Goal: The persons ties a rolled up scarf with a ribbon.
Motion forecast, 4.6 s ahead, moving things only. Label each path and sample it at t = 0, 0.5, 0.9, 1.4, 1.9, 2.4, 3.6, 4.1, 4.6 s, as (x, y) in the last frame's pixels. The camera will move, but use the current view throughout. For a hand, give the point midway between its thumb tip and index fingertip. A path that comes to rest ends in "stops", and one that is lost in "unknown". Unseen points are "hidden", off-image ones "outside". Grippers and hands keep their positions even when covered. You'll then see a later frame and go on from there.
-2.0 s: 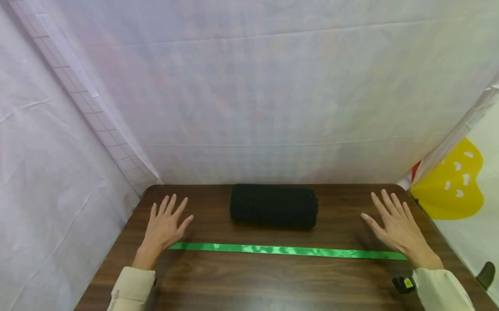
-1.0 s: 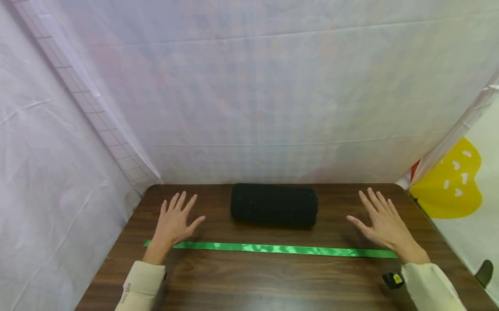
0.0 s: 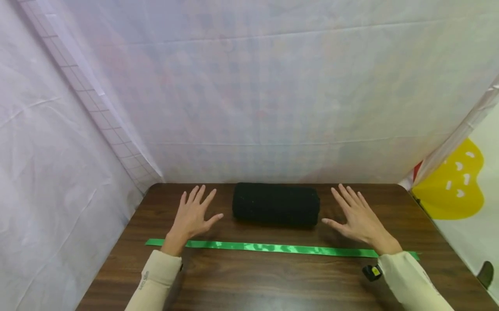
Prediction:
left hand: (226, 201) (238, 201) (249, 202) (258, 200) (268, 199) stops
right hand: (334, 203) (324, 204) (314, 206) (303, 204) (293, 203) (289, 204) unknown

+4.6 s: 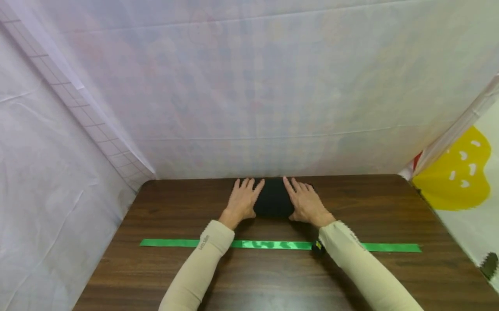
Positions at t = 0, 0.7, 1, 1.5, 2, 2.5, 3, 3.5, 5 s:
rolled black scarf: (274, 198) (274, 197) (274, 198) (274, 198) (273, 197) (272, 196) (272, 195) (272, 195) (277, 209)

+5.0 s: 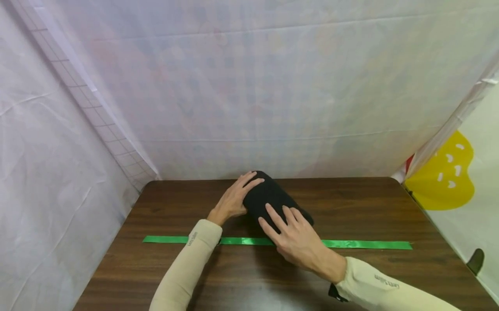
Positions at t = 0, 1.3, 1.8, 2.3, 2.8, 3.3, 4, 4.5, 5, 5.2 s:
rolled black scarf: (275, 206) (284, 222) (287, 226) (287, 230) (288, 233) (287, 235) stops
left hand: (266, 193) (281, 205) (283, 207) (285, 211) stops
right hand: (273, 230) (273, 246) (277, 249) (277, 252) (280, 261) stops

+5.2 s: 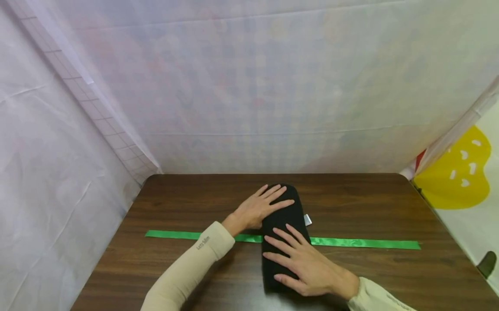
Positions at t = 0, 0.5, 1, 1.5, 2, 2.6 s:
left hand: (287, 211) (278, 205) (264, 201) (254, 211) (249, 225) (247, 232)
right hand: (275, 262) (283, 251) (318, 212) (332, 211) (331, 229) (326, 238)

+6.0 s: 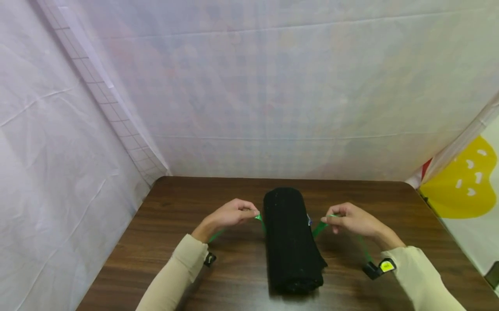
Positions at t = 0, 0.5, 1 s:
left hand: (266, 214) (274, 209) (279, 208)
right hand: (331, 221) (323, 215) (317, 208)

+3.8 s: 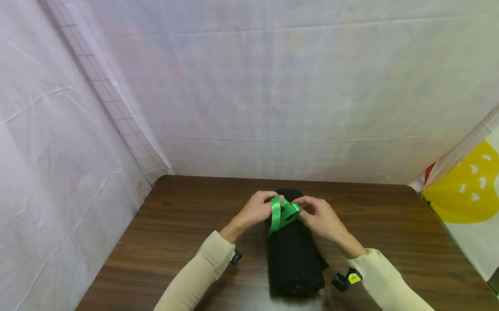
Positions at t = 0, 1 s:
left hand: (289, 201) (271, 192)
right hand: (301, 206) (320, 196)

